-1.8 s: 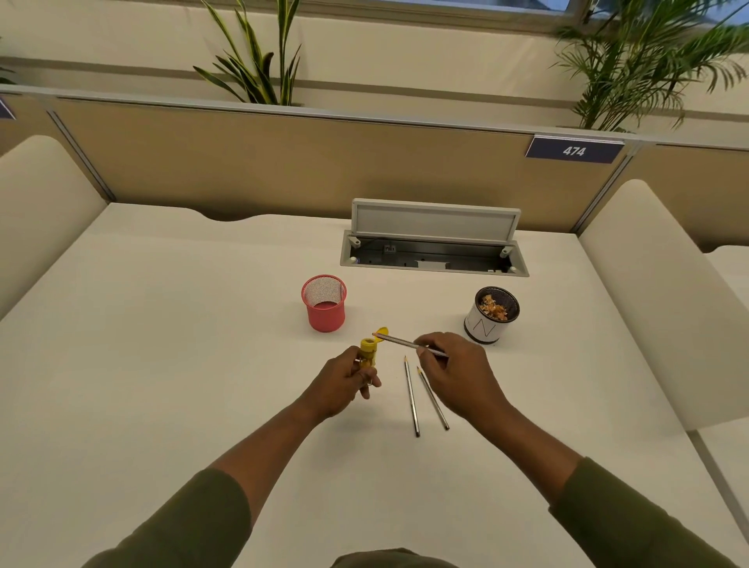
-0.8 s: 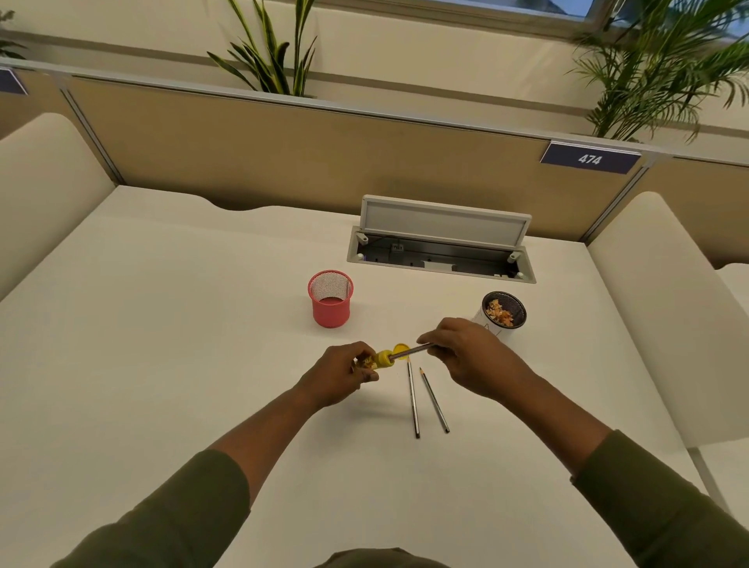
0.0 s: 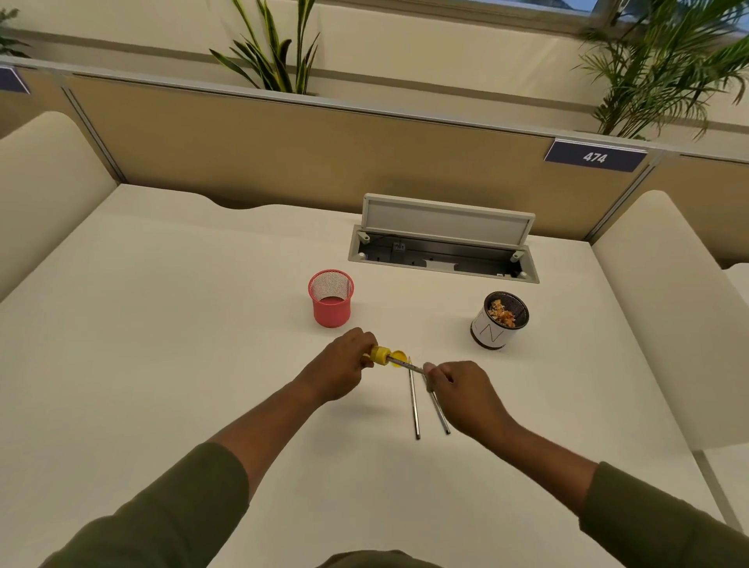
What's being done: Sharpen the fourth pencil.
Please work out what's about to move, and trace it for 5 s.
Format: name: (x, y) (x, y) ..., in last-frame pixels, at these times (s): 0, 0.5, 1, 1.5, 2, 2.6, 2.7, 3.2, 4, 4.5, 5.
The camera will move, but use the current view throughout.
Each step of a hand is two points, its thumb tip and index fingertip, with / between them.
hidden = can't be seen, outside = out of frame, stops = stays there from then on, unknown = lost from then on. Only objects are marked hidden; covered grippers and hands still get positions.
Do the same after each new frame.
left hand: (361, 358)/(372, 357) (366, 365)/(366, 361) (373, 331)/(368, 348) (362, 322)/(362, 350) (361, 339)/(363, 355) (363, 327)/(360, 359) (362, 330)/(359, 360) (365, 336)/(356, 361) (362, 330)/(356, 356) (380, 338)/(376, 356) (368, 338)/(372, 354)
right hand: (428, 362)/(430, 394) (437, 376)/(435, 370) (443, 365)/(445, 360) (431, 373)/(438, 396) (434, 368)/(434, 373) (435, 359)/(432, 382) (434, 365)/(429, 386) (430, 382)/(438, 387) (428, 382)/(437, 386) (440, 367)/(439, 387) (445, 362)/(444, 378)

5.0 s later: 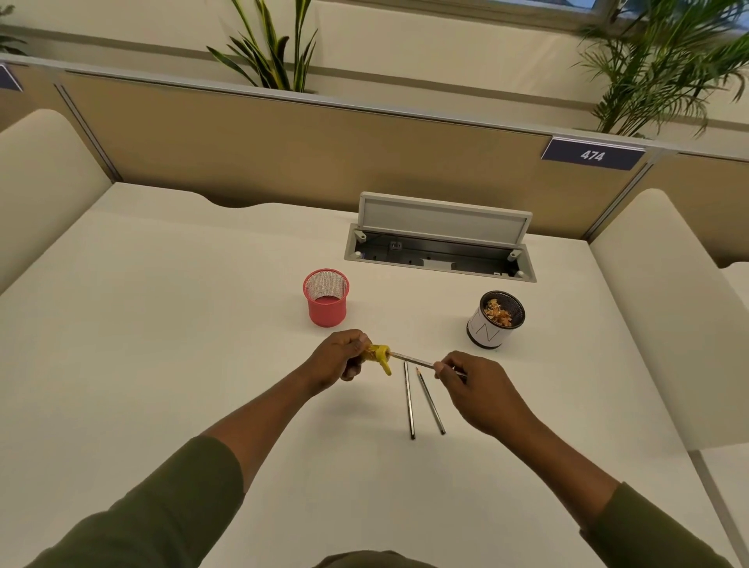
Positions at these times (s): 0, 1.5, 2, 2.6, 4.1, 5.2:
silver and black pencil: (424, 363) (420, 382) (417, 372) (407, 365) (415, 374) (410, 370)
left hand: (362, 338)/(367, 354) (358, 359)/(368, 358) (361, 352)/(368, 354) (361, 340)/(367, 361) (362, 367)/(380, 361) (358, 361)/(362, 365)
right hand: (439, 363)/(438, 378) (426, 393)/(430, 390) (428, 381)/(427, 374) (432, 380)/(416, 363) (423, 366)/(421, 391) (422, 379)/(421, 371)

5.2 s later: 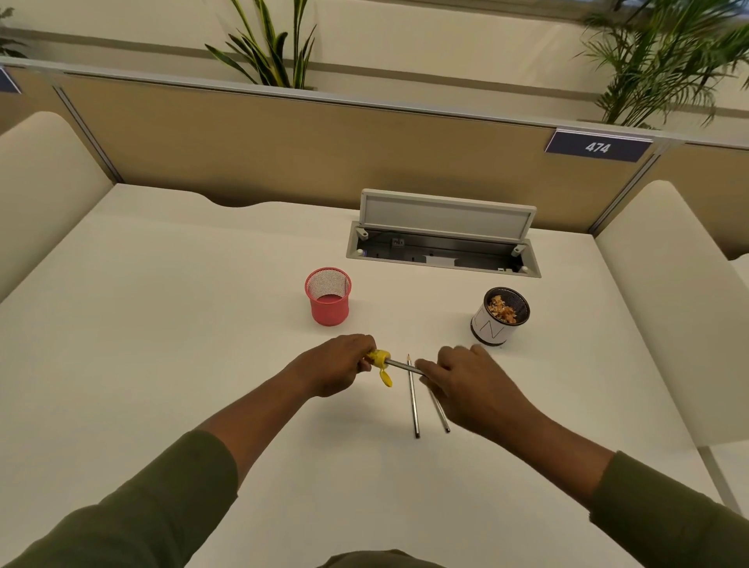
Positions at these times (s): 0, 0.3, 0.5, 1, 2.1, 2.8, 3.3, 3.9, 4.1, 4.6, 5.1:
silver and black pencil: (413, 369) (416, 368) (414, 370) (412, 369) (414, 370) (414, 371) (411, 373) (411, 377) (413, 375) (420, 378) (422, 384)
right hand: (426, 378)/(425, 370) (428, 376)/(441, 374) (423, 365)/(430, 390) (427, 380)/(429, 371) (421, 373)/(431, 392) (423, 381)/(430, 372) (419, 372)/(416, 392) (421, 371)/(417, 389) (424, 378)/(425, 387) (432, 369)/(426, 404) (430, 394)/(428, 403)

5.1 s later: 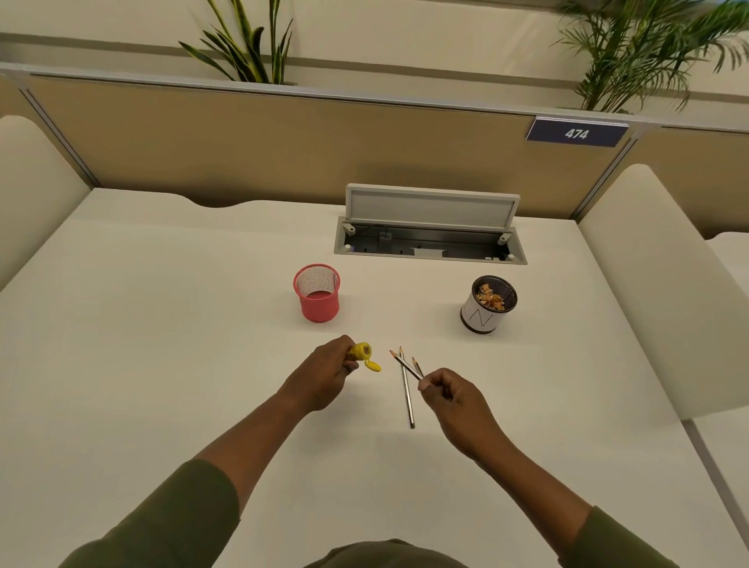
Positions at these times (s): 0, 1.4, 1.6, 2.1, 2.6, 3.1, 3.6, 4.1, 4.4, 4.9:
yellow pencil sharpener: (359, 351) (379, 351) (375, 346) (375, 356) (374, 349) (374, 351) (375, 349) (375, 346) stops
silver and black pencil: (414, 374) (415, 360) (410, 353) (408, 363) (409, 358) (409, 360) (408, 357) stops
left hand: (349, 360)/(349, 364) (361, 355)/(366, 358) (359, 349)/(366, 352) (361, 360)/(362, 363) (357, 351)/(361, 354) (359, 355)/(360, 357) (361, 355)/(361, 356) (360, 351)/(361, 351) (360, 352)/(360, 353) (364, 347)/(365, 350)
right hand: (423, 384)/(421, 393) (424, 364)/(434, 359) (417, 349)/(430, 373) (433, 371)/(436, 370) (421, 351)/(420, 372) (423, 362)/(430, 358) (415, 350)/(418, 369) (419, 346)/(423, 370) (415, 354)/(420, 367) (417, 347)/(424, 372)

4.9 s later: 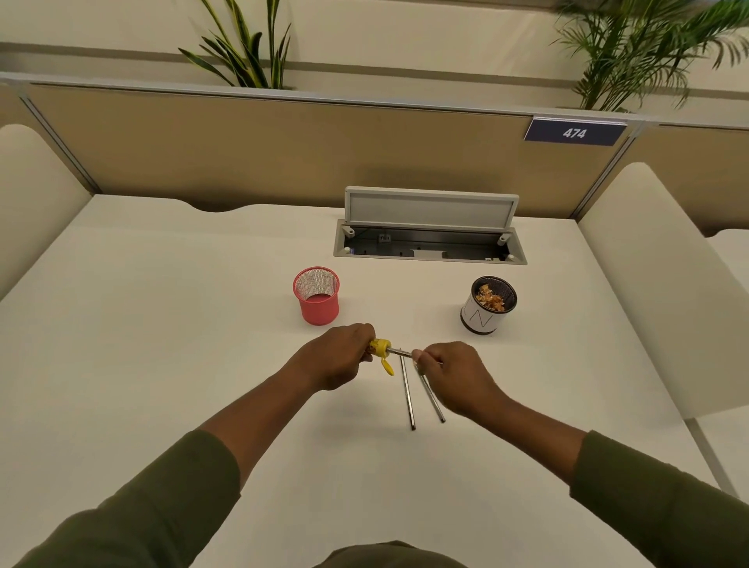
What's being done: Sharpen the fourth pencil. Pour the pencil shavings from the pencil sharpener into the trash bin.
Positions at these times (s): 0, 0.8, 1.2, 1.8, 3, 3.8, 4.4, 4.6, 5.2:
yellow pencil sharpener: (379, 347) (374, 347) (377, 352) (374, 350) (351, 356) (345, 375) (374, 360) (392, 351) (456, 313)
silver and black pencil: (410, 354) (404, 353) (411, 362) (406, 363) (398, 379) (387, 383) (383, 393) stops
left hand: (363, 349)/(364, 352) (358, 352)/(360, 353) (362, 355)/(363, 356) (359, 351)/(361, 354) (343, 366)/(339, 368) (335, 384)/(332, 384) (370, 373)/(368, 375) (391, 362)/(389, 365) (459, 321)/(456, 320)
right hand: (416, 349)/(424, 374) (409, 352)/(422, 372) (416, 364)/(418, 372) (415, 360)/(415, 373) (408, 392)/(407, 393) (376, 393)/(396, 402) (378, 385)/(387, 352) (402, 356)/(403, 341) (464, 298)/(459, 299)

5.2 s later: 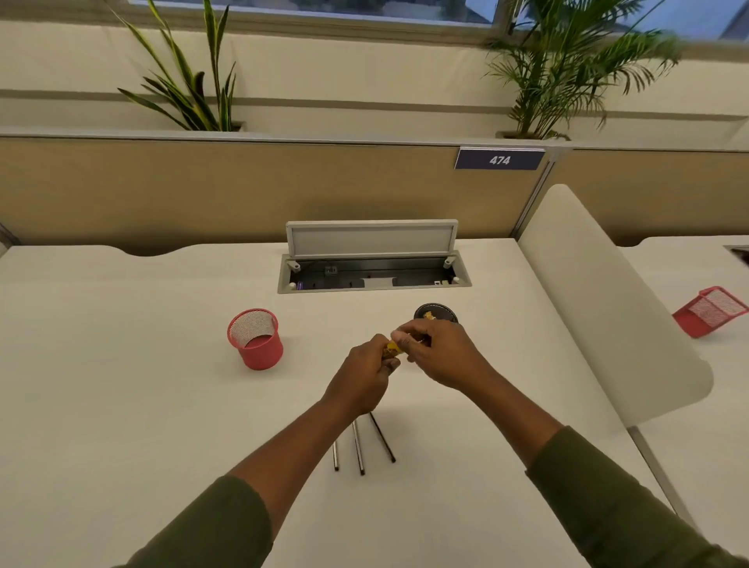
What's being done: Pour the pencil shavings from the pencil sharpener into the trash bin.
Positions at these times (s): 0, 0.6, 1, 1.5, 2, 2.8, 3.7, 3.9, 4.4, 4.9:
yellow pencil sharpener: (391, 348) (435, 293) (434, 295) (431, 302) (425, 298) (429, 299) (417, 298) (417, 302) (406, 312) (397, 328)
yellow sharpener cap: hidden hidden hidden (444, 298) (450, 305) (447, 307) (452, 311) (451, 307) (435, 316) (420, 328)
left hand: (395, 356)/(393, 354) (436, 294)/(438, 294) (435, 295)/(440, 298) (429, 305)/(432, 298) (433, 311)/(431, 292) (434, 310)/(434, 289) (430, 307)/(420, 290) (430, 308)/(417, 294) (417, 316)/(405, 307) (408, 332)/(393, 320)
right hand: (396, 333)/(393, 333) (439, 287)/(434, 284) (440, 288)/(432, 286) (446, 295)/(438, 287) (450, 306)/(443, 294) (450, 307)/(446, 292) (457, 303)/(449, 305) (460, 301)/(448, 301) (443, 309)/(434, 310) (420, 313)/(412, 326)

